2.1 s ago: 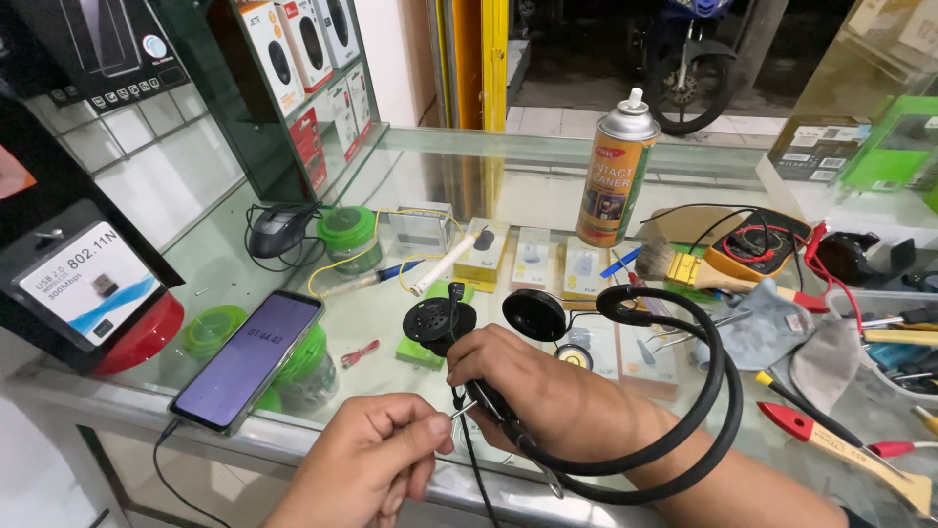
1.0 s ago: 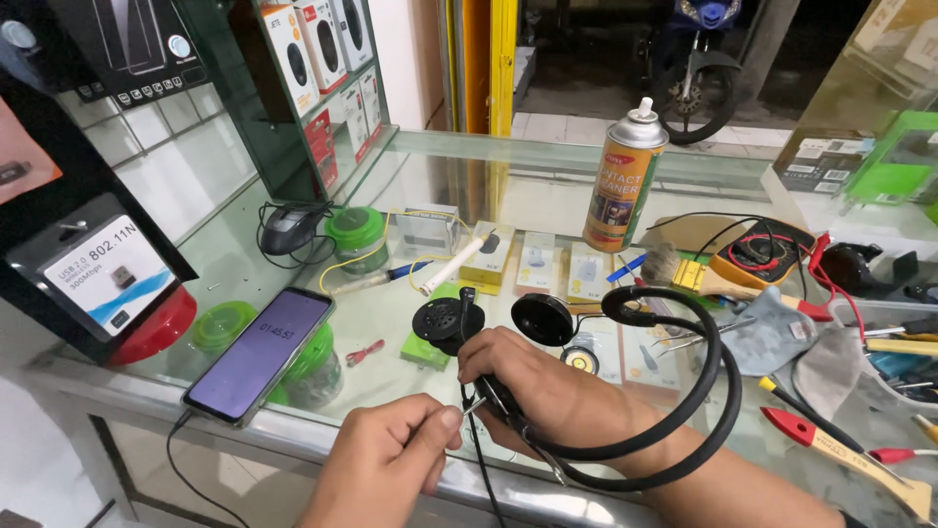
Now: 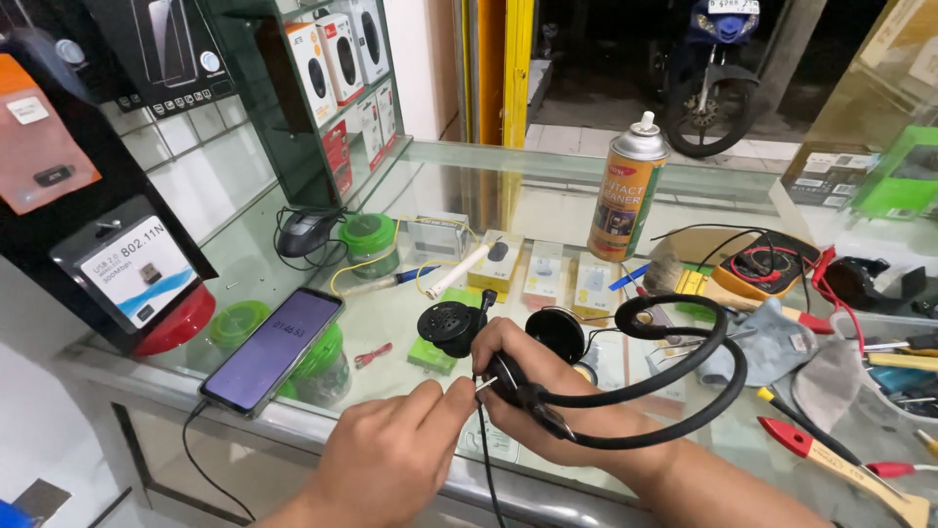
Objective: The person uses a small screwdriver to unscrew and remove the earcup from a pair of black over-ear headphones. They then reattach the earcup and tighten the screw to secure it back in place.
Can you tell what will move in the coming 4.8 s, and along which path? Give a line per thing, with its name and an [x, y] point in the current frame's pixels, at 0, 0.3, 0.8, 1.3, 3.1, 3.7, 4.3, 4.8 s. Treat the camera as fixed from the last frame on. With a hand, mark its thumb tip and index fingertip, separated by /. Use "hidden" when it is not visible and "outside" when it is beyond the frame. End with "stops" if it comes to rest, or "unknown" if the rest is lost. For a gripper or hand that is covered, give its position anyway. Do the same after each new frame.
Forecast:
black headphones with microphone: [572, 389] [567, 397] [561, 395] [558, 398] [542, 376] [575, 334] [576, 255] [576, 254]
small black-handled screwdriver: [476, 389] [471, 406] [454, 408] [468, 406] [447, 434] [481, 307] [522, 259] [518, 263]
left hand: [448, 410]/[467, 381] [464, 404]/[474, 435] [447, 420]/[443, 406] [457, 412]/[457, 421] [434, 414]/[417, 469] [521, 328]/[509, 255] [549, 298]/[545, 243] [545, 302]/[555, 251]
right hand: [490, 388]/[481, 375] [480, 390]/[474, 384] [474, 413]/[473, 364] [485, 414]/[477, 382] [467, 431]/[449, 362] [519, 362]/[525, 256] [559, 289]/[568, 289] [564, 288]/[562, 300]

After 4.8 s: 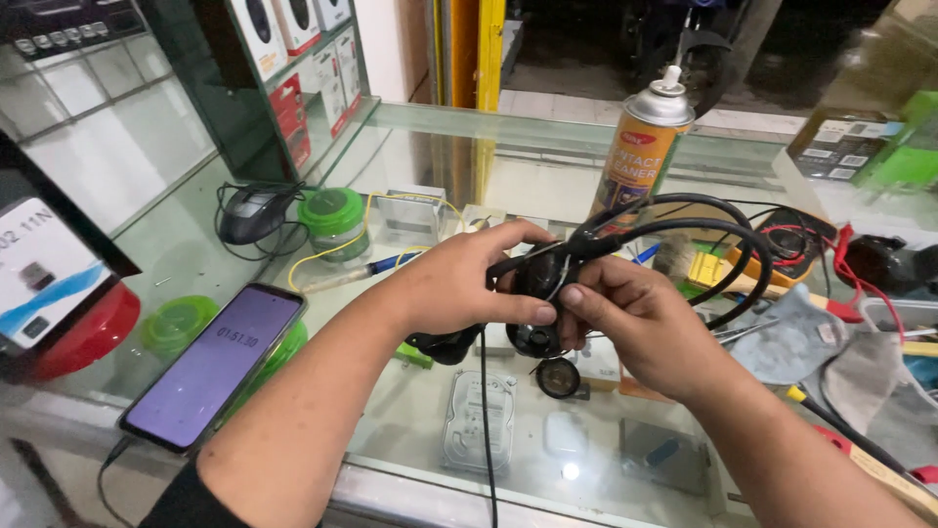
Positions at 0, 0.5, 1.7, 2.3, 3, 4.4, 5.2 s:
black headphones with microphone: [583, 252] [587, 255] [620, 266] [595, 282] [611, 308] [580, 325] [585, 328]
small black-handled screwdriver: [513, 264] [512, 271] [553, 263] [545, 268] [560, 281] [549, 281] [506, 272]
left hand: [551, 316]/[556, 247] [551, 327]/[571, 258] [538, 261]/[528, 276] [535, 253]/[531, 283] [555, 281]/[542, 293] [544, 283]/[532, 288] [527, 278]/[501, 279]
right hand: [567, 293]/[565, 307] [569, 298]/[562, 316] [584, 302]/[579, 238] [596, 264]/[602, 303] [601, 283]/[604, 286] [622, 272]/[598, 275] [639, 293]/[686, 290]

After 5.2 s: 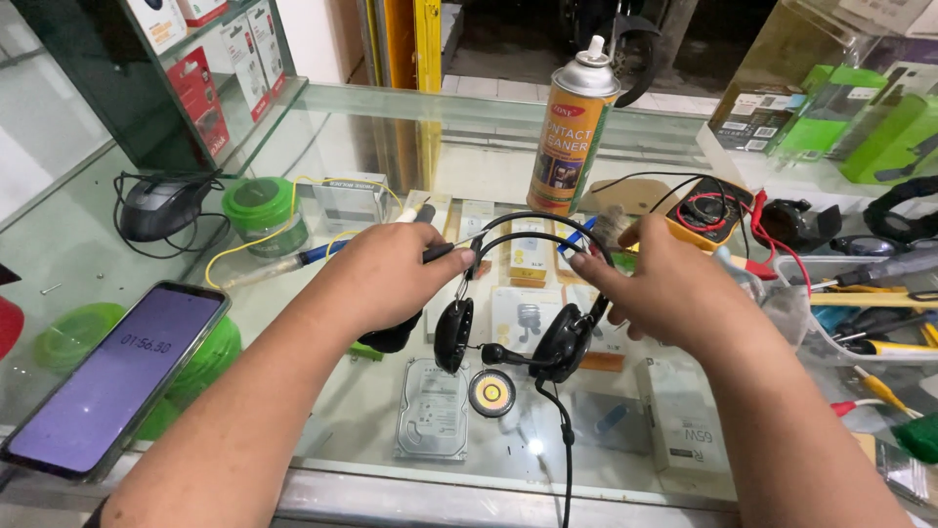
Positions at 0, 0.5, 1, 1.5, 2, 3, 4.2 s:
black headphones with microphone: [528, 301] [519, 301] [534, 264] [513, 232] [551, 271] [536, 271] [527, 292]
small black-handled screwdriver: [444, 249] [456, 259] [459, 218] [434, 195] [459, 236] [461, 361] [435, 368]
left hand: [465, 253]/[441, 257] [458, 277]/[447, 252] [470, 230]/[477, 184] [443, 202]/[437, 163] [483, 243]/[477, 238] [437, 384]/[439, 357] [416, 390]/[414, 367]
right hand: [577, 262]/[623, 257] [569, 260]/[605, 244] [579, 219]/[629, 188] [568, 252]/[540, 215] [540, 346]/[534, 287] [498, 353]/[459, 288] [453, 363]/[442, 295]

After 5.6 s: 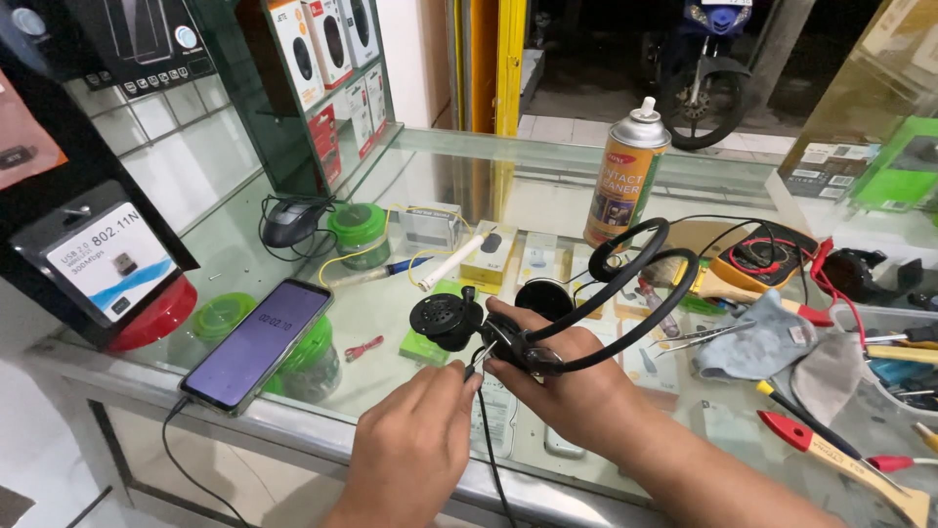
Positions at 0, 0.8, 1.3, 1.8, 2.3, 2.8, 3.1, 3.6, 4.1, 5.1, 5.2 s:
small black-handled screwdriver: [471, 370] [475, 373] [457, 389] [469, 377] [458, 391] [470, 381] [465, 382] [467, 378] [470, 382] [463, 377] [475, 361]
left hand: [470, 380]/[461, 387] [464, 374]/[467, 417] [474, 392]/[461, 399] [467, 380]/[462, 413] [473, 389]/[462, 395] [468, 391]/[457, 403] [452, 370]/[465, 414] [461, 388]/[459, 392] [464, 372]/[476, 397] [466, 389]/[461, 378] [472, 373]/[462, 348]
right hand: [494, 364]/[491, 303] [493, 371]/[485, 300] [489, 365]/[481, 299] [488, 368]/[477, 305] [489, 372]/[479, 305] [488, 373]/[478, 309] [488, 374]/[477, 310] [486, 373]/[476, 316] [495, 371]/[479, 305] stops

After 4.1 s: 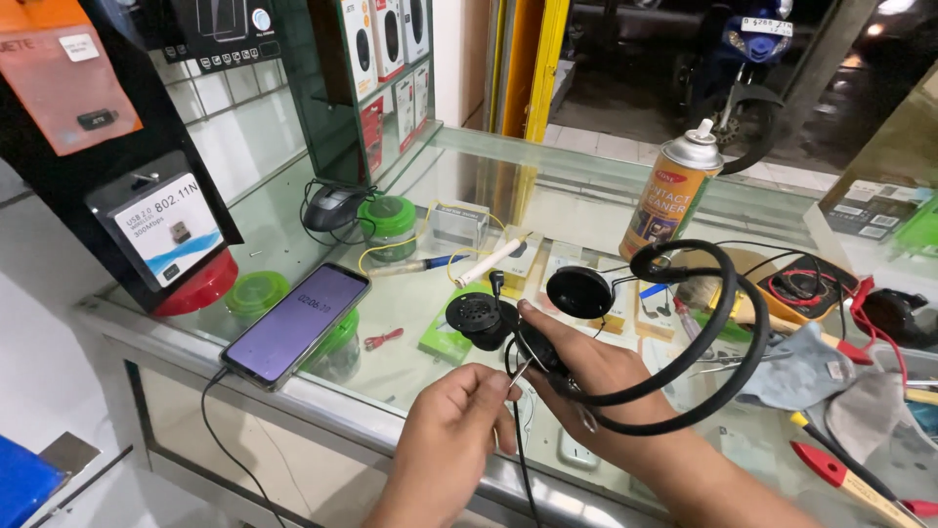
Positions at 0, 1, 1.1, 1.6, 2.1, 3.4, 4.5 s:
black headphones with microphone: [601, 340] [609, 332] [627, 325] [635, 333] [640, 368] [617, 343] [635, 361]
small black-handled screwdriver: [510, 384] [508, 379] [525, 364] [531, 368] [522, 384] [493, 386] [526, 386]
left hand: [506, 373]/[515, 400] [511, 391]/[505, 379] [521, 376]/[512, 350] [483, 375]/[500, 357] [516, 380]/[494, 435] [498, 386]/[492, 376] [522, 393]/[502, 410]
right hand: [537, 376]/[530, 309] [531, 370]/[534, 309] [534, 362]/[537, 311] [543, 369]/[539, 335] [551, 384]/[542, 365] [552, 380]/[542, 345] [555, 385]/[541, 359]

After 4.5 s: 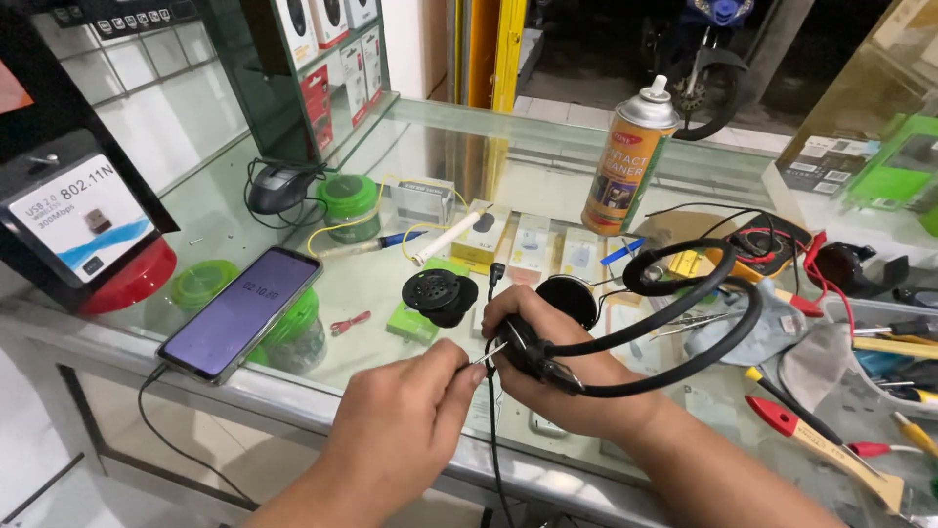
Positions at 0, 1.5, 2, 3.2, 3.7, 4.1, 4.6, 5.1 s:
black headphones with microphone: [586, 330] [588, 320] [588, 317] [556, 313] [575, 301] [596, 259] [610, 266] [618, 271]
small black-handled screwdriver: [478, 362] [469, 363] [472, 363] [437, 343] [441, 351] [480, 315] [529, 336] [538, 340]
left hand: [474, 370]/[454, 388] [483, 375]/[462, 362] [484, 368]/[467, 375] [438, 346]/[434, 355] [428, 369]/[436, 351] [468, 333]/[472, 315] [503, 342]/[515, 331] [511, 346]/[520, 337]
right hand: [507, 359]/[491, 334] [512, 345]/[492, 323] [516, 343]/[495, 321] [512, 375]/[478, 300] [548, 340]/[520, 308] [550, 305]/[541, 249] [616, 247]/[577, 237] [627, 264]/[581, 258]

